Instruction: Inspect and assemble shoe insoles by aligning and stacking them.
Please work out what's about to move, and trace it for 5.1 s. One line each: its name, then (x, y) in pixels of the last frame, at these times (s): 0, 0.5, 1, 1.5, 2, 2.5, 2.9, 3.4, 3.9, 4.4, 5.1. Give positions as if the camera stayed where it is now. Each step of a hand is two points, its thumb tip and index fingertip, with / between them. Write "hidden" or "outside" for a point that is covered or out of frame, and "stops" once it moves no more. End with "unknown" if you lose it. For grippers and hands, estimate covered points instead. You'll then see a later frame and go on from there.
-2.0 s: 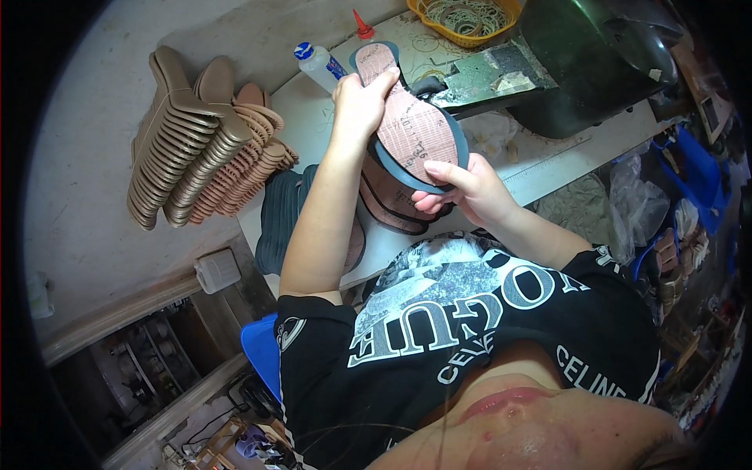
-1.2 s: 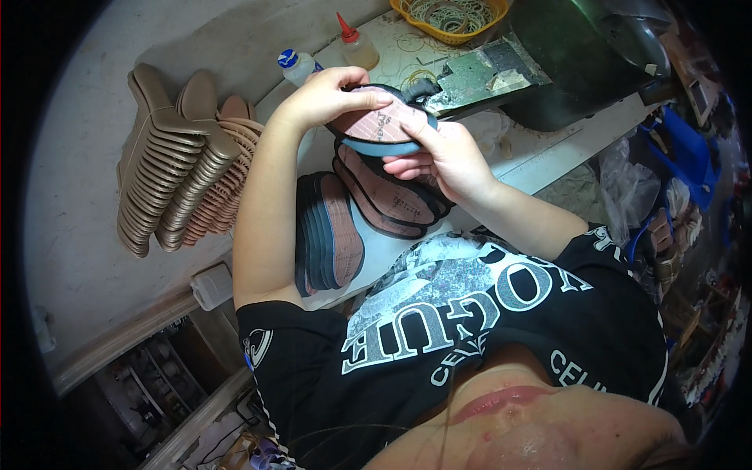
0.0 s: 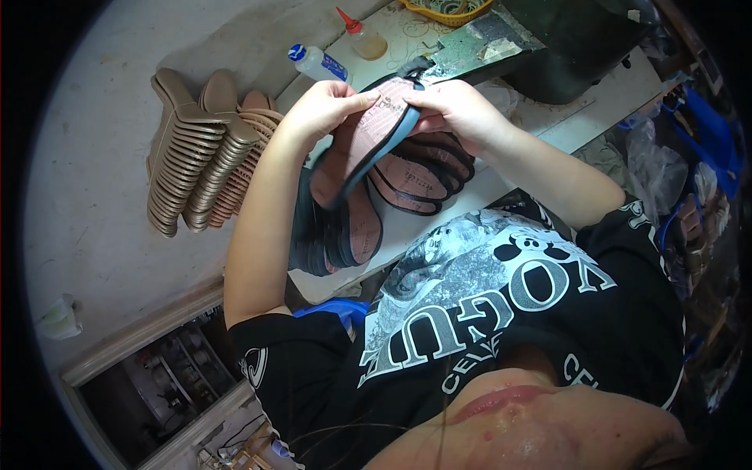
pink insole with dark edging: (362, 137) (421, 138) (413, 120) (404, 102) (393, 93) (375, 98) (362, 119) (424, 157) (444, 115) (383, 151) (409, 203)
pink insole with dark edging: (363, 224) (363, 224) (363, 224) (363, 224) (363, 224) (363, 224) (363, 224) (363, 224) (363, 224) (363, 224) (320, 193)
left hand: (375, 97)/(360, 111) (395, 103)/(392, 131) (388, 99)/(373, 117) (366, 72)/(347, 100) (391, 85)/(391, 67) (390, 89)/(379, 88) (390, 98)/(378, 105) (408, 94)/(388, 122) (394, 73)/(382, 109) (355, 193)/(338, 185) (354, 217)/(332, 218)
right hand: (408, 92)/(402, 110) (421, 133)/(416, 138) (443, 160)/(436, 164) (426, 128)/(415, 141) (407, 99)/(396, 110) (419, 95)/(411, 117) (420, 85)/(403, 101) (425, 87)/(422, 106) (465, 114)/(458, 124) (409, 168)/(406, 157) (423, 205)/(413, 186)

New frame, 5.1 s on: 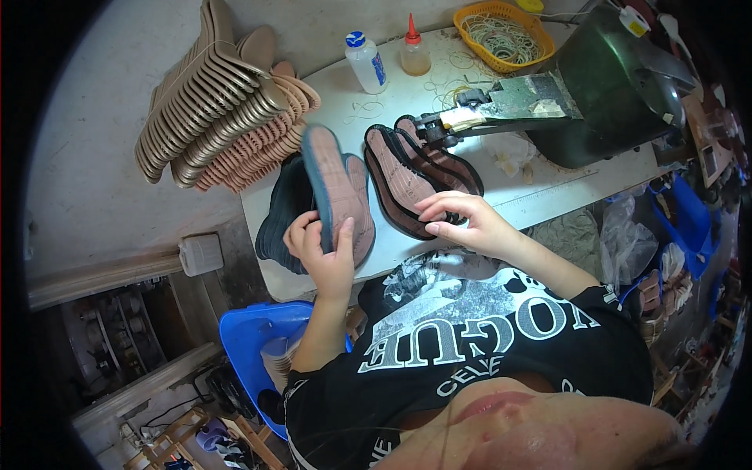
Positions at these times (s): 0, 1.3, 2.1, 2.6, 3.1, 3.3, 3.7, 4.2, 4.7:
pink insole with dark edging: (333, 192) (430, 140) (437, 132) (414, 136) (426, 143) (442, 146) (445, 171) (440, 200) (427, 197)
left hand: (352, 227)/(329, 222) (432, 110)/(417, 102) (418, 72)/(405, 90) (383, 110)/(385, 103) (426, 161)/(430, 139) (441, 159)/(443, 135) (419, 142)/(421, 127) (420, 174)/(424, 164) (428, 187)/(429, 175)
right hand: (432, 233)/(425, 212) (449, 185)/(441, 188) (463, 163)/(448, 172) (447, 202)/(439, 207) (475, 187)/(467, 176) (490, 195)/(491, 182) (501, 181)/(504, 170) (477, 189)/(480, 179) (472, 191)/(476, 183)

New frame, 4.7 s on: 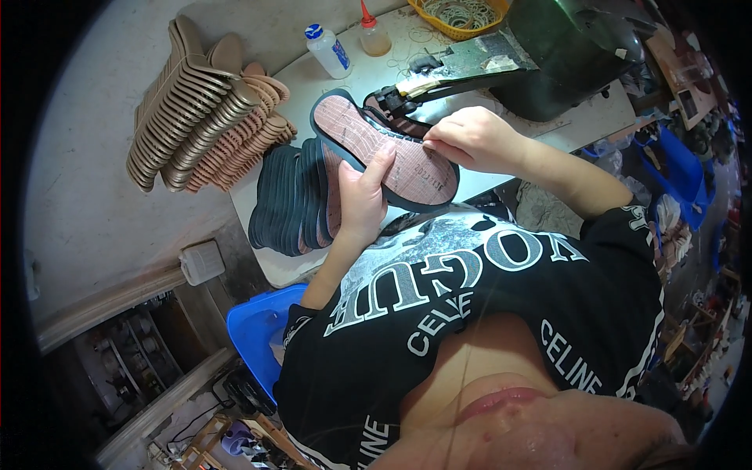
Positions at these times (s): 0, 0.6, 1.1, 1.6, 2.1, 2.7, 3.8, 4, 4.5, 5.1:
pink insole with dark edging: (385, 154) (391, 155) (394, 134) (410, 106) (404, 103) (389, 92) (421, 136) (424, 131) (417, 109) (405, 91)
left hand: (390, 148)/(390, 138) (403, 153)/(405, 145) (383, 111)/(379, 100) (396, 74)/(389, 76) (403, 75)/(386, 49) (395, 84)/(389, 78) (403, 94)/(399, 125) (413, 104)/(395, 123) (391, 75)/(379, 99) (402, 85)/(393, 68)
right hand: (432, 148)/(436, 140) (438, 156)/(438, 148) (440, 174)/(419, 175) (439, 135)/(422, 135) (421, 103)/(406, 108) (422, 94)/(405, 110) (426, 136)/(423, 141) (421, 117)/(432, 130) (438, 151)/(429, 163) (422, 88)/(403, 112)

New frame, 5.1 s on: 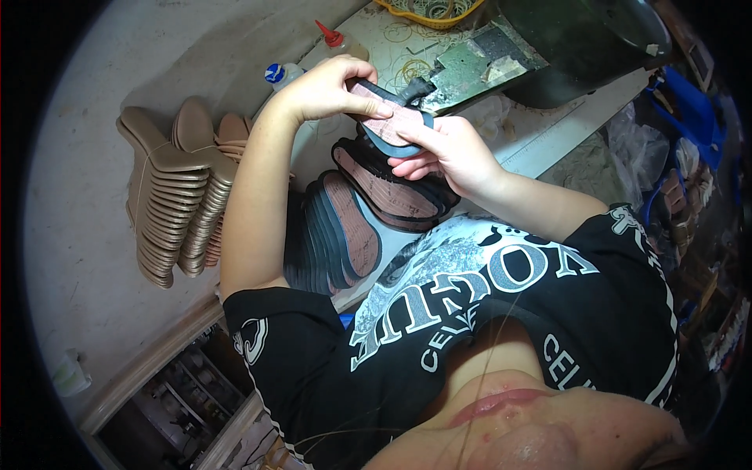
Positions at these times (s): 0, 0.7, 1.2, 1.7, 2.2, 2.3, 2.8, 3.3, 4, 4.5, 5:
pink insole with dark edging: (390, 121) (366, 144) (446, 173) (434, 142) (382, 199) (397, 207) stops
pink insole with dark edging: (354, 224) (354, 224) (354, 224) (354, 224) (354, 224) (353, 221) (379, 197) (413, 191) (402, 149) (409, 132) (368, 130)
left hand: (384, 114)/(370, 91) (382, 121)/(367, 131) (398, 116)/(388, 152) (379, 102)/(369, 144) (368, 243)/(333, 227) (373, 246)/(342, 232) (371, 249)/(365, 229) (407, 163)/(396, 133) (371, 94)/(358, 100) (378, 78)/(347, 94) (338, 87)/(334, 78)
right hand: (407, 121)/(394, 146) (411, 112)/(398, 129) (439, 143)/(430, 151) (465, 149)/(453, 154) (414, 225)/(388, 182) (414, 229)/(389, 196) (396, 223)/(371, 191) (430, 199)/(427, 202) (447, 176)/(434, 173) (450, 180)/(437, 185) (409, 168)/(404, 177)

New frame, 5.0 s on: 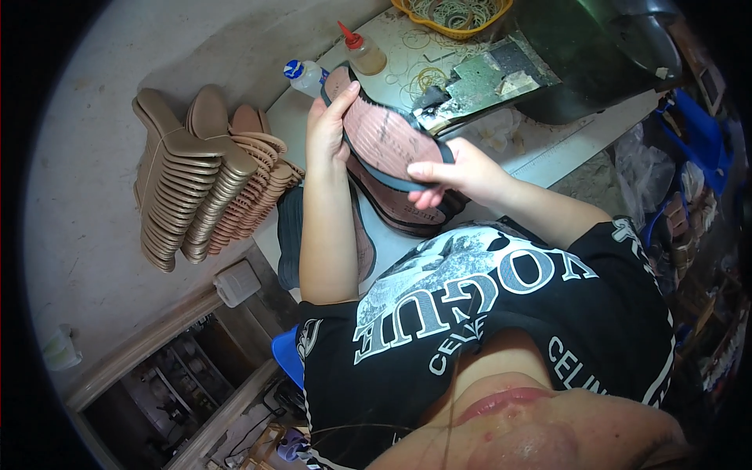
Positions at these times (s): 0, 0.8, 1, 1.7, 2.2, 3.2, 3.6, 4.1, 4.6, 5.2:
pink insole with dark edging: (380, 132) (406, 195) (412, 202) (421, 203) (426, 202) (417, 139) (398, 129) (386, 137) (389, 156) (419, 194)
left hand: (354, 87)/(350, 79) (383, 166)/(387, 150) (393, 171)/(397, 155) (414, 177)/(419, 162) (422, 178)/(424, 164) (389, 93)/(387, 94) (375, 90)/(350, 82) (394, 128)/(387, 116) (386, 126)/(381, 118) (404, 132)/(401, 151)
right hand: (417, 172)/(411, 180) (462, 159)/(458, 163) (463, 174)/(464, 166) (456, 170)/(457, 163) (460, 169)/(457, 163) (446, 176)/(428, 185) (433, 154)/(414, 169) (428, 122)/(410, 145) (419, 119)/(409, 142) (426, 133)/(420, 141)

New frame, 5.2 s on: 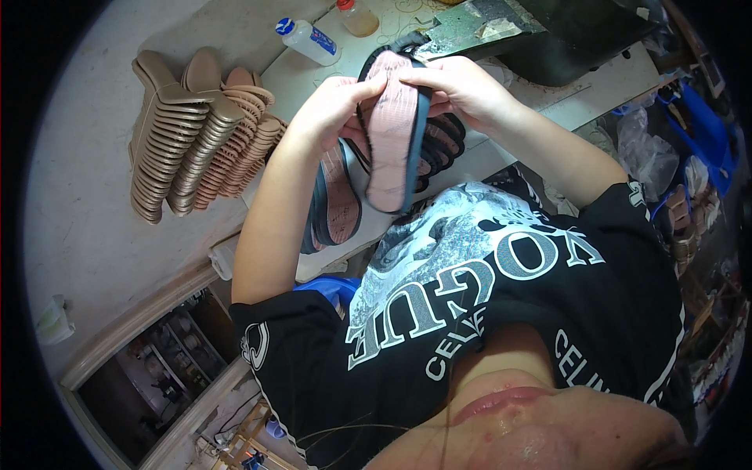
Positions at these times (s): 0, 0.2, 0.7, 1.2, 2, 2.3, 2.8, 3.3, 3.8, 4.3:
pink insole with dark edging: (394, 127) (413, 118) (415, 104) (407, 90) (388, 77) (378, 78) (380, 139) (433, 103) (376, 147) (393, 143)
left hand: (387, 79)/(385, 101) (388, 73)/(392, 102) (392, 83)/(379, 107) (368, 57)/(354, 84) (382, 74)/(375, 58) (381, 79)/(369, 73) (393, 78)/(377, 104) (385, 66)/(368, 109) (292, 55)/(308, 72) (333, 42)/(310, 51)
right hand: (406, 77)/(403, 89) (416, 109)/(414, 115) (431, 100)/(424, 106) (442, 133)/(436, 151) (405, 77)/(396, 103) (406, 68)/(397, 97) (405, 64)/(399, 90) (463, 104)/(453, 118) (414, 142)/(427, 153) (411, 156)/(418, 150)

